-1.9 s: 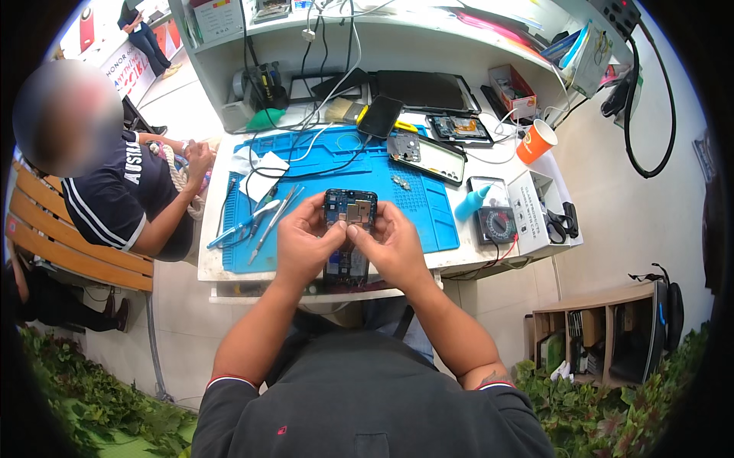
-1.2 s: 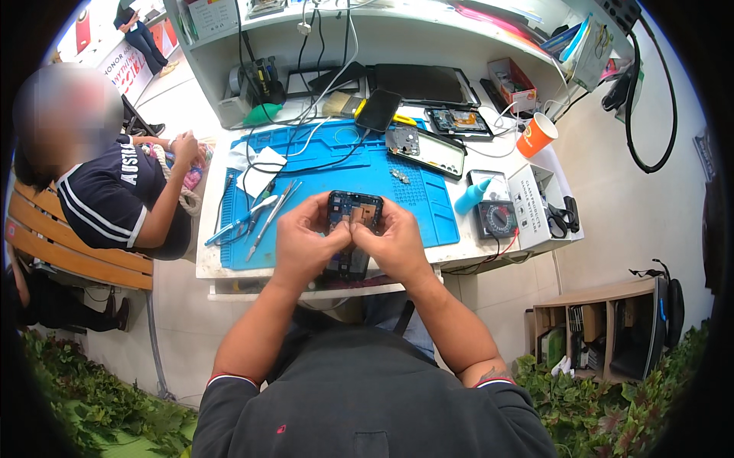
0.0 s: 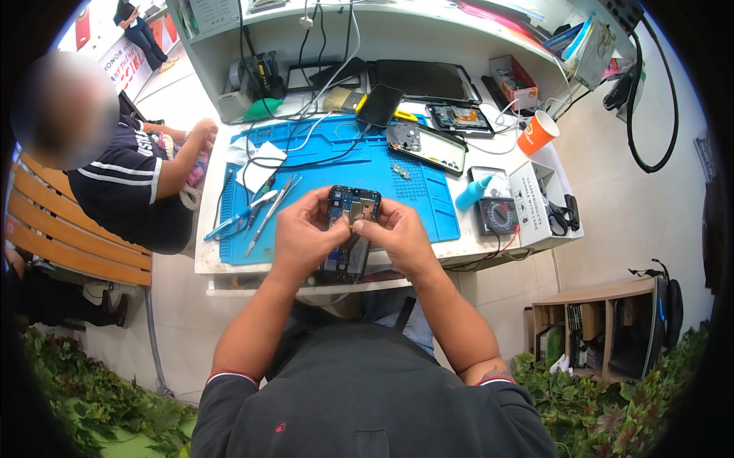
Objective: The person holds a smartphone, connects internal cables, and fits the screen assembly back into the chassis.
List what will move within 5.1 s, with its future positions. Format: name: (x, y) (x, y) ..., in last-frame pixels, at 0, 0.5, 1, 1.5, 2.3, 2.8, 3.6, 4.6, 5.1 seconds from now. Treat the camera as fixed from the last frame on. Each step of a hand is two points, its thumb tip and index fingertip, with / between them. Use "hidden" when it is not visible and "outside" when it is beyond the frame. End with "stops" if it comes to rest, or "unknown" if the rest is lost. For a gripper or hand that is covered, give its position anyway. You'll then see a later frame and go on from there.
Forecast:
opened smartphone: (350, 232) (351, 236) (355, 238) (354, 239) (354, 240) (353, 237) (350, 223) (374, 190) (372, 189)
left hand: (348, 217)/(343, 191) (347, 222)/(344, 193) (337, 226)/(337, 200) (342, 228)/(339, 204) (343, 225)/(343, 206) (342, 220)/(344, 199) (341, 225)/(338, 202) (356, 248)/(356, 214) (364, 220)/(342, 169)
right hand: (358, 223)/(355, 216) (356, 224)/(351, 210) (357, 223)/(353, 209) (356, 228)/(354, 216) (356, 228)/(357, 222) (355, 226)/(356, 219) (348, 228)/(364, 184) (407, 187)/(367, 169) (403, 189)/(370, 167)

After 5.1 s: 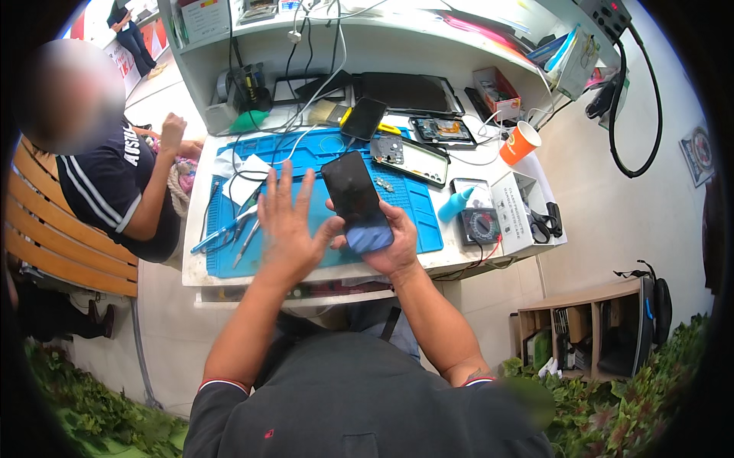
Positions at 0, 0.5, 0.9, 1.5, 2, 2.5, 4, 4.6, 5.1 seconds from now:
left hand: (349, 233)/(328, 183) (359, 269)/(345, 220) (347, 261)/(331, 225) (361, 278)/(352, 233) (345, 259)/(335, 237) (350, 259)/(339, 237) (352, 261)/(340, 237) (369, 272)/(357, 224) (373, 267)/(353, 217)

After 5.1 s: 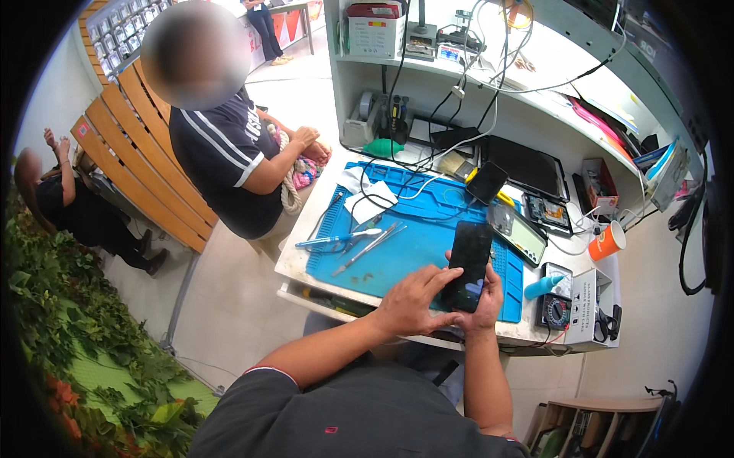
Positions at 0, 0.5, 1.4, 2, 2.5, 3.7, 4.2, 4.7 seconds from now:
opened smartphone: (467, 267) (468, 268) (434, 289) (434, 300) (435, 300) (435, 299) (433, 296) (450, 308)
left hand: (460, 319)/(459, 270) (457, 310)/(456, 274) (426, 272)/(435, 260) (443, 278)/(446, 273) (446, 277)/(447, 275) (444, 277)/(447, 274) (440, 273)/(443, 271) (462, 248)/(456, 247)
right hand: (491, 265)/(475, 245) (491, 266)/(475, 245) (452, 275)/(445, 268) (453, 281)/(445, 281) (464, 280)/(452, 282) (454, 284)/(447, 276) (448, 286)/(439, 279) (471, 294)/(463, 286)

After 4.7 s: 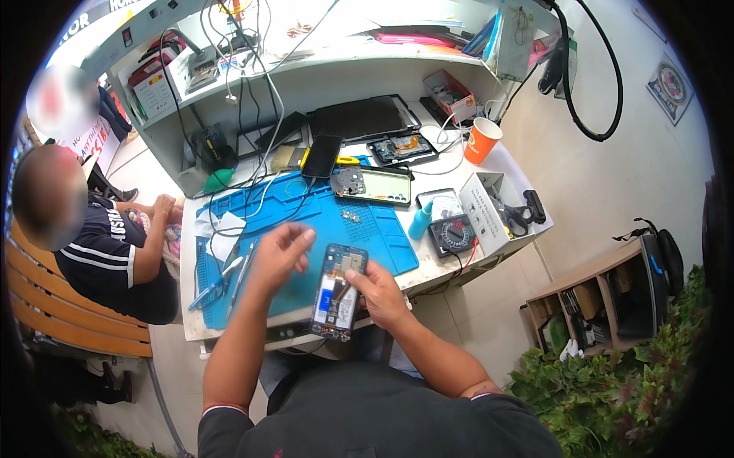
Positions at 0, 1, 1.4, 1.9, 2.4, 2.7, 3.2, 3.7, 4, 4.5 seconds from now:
opened smartphone: (338, 292) (376, 284) (375, 284) (375, 284) (373, 284) (375, 285) (374, 283) (368, 284) (360, 289) (357, 285)
left hand: (313, 233)/(313, 233) (350, 182)/(344, 177) (351, 180)/(346, 177) (355, 181)/(347, 175) (366, 184)/(362, 179) (335, 158)/(334, 153) (328, 172)/(325, 166) (368, 261)/(370, 249) (362, 267)/(364, 254) (356, 259)/(359, 247)
right hand: (349, 269)/(339, 265) (391, 267)/(380, 260) (389, 267)/(378, 260) (388, 267)/(377, 260) (388, 268)/(378, 261) (387, 269)/(379, 262) (389, 267)/(380, 259) (382, 267)/(371, 259) (379, 269)/(366, 264) (379, 271)/(363, 266)

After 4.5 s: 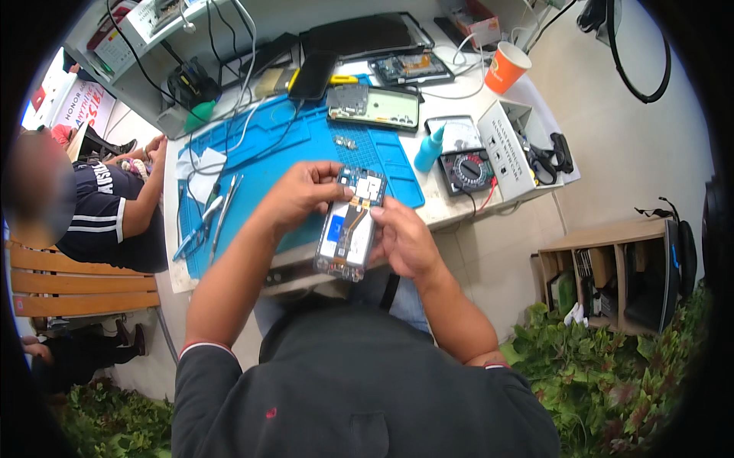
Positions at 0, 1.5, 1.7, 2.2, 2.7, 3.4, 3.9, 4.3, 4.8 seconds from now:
opened smartphone: (350, 222) (360, 194) (344, 192) (332, 182) stops
small circuit board: (345, 142) (282, 198) (282, 221) (279, 228) (281, 224) (271, 221) (295, 224) (311, 225) (319, 224)
left hand: (350, 192)/(355, 177) (274, 194)/(277, 201) (273, 220)/(280, 227) (272, 228)/(275, 231) (278, 226)/(280, 209) (268, 228)/(280, 209) (290, 224)/(294, 205) (299, 233)/(300, 215) (312, 233)/(310, 213)
right hand: (376, 207)/(358, 201) (385, 173)/(363, 173) (365, 166)/(346, 165) (346, 156)/(334, 154) stops

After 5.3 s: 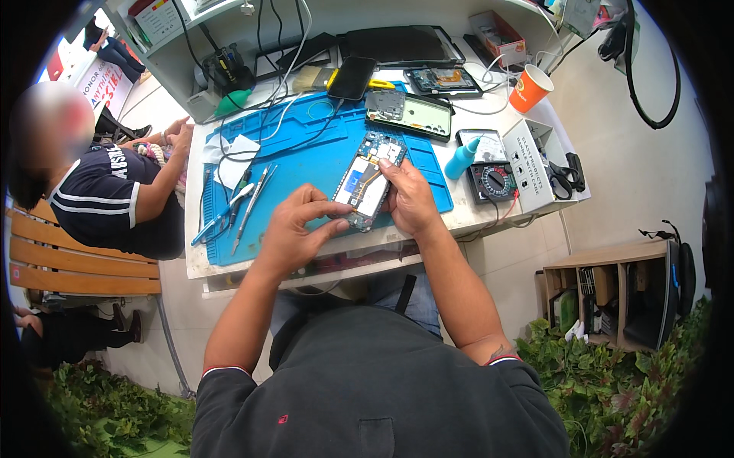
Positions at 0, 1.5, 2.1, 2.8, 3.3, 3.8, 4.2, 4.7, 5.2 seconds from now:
left hand: (346, 228)/(349, 207) (351, 234)/(350, 221) (344, 233)/(345, 216) (345, 235)/(342, 215) (340, 225)/(322, 199) (353, 218)/(340, 191) stops

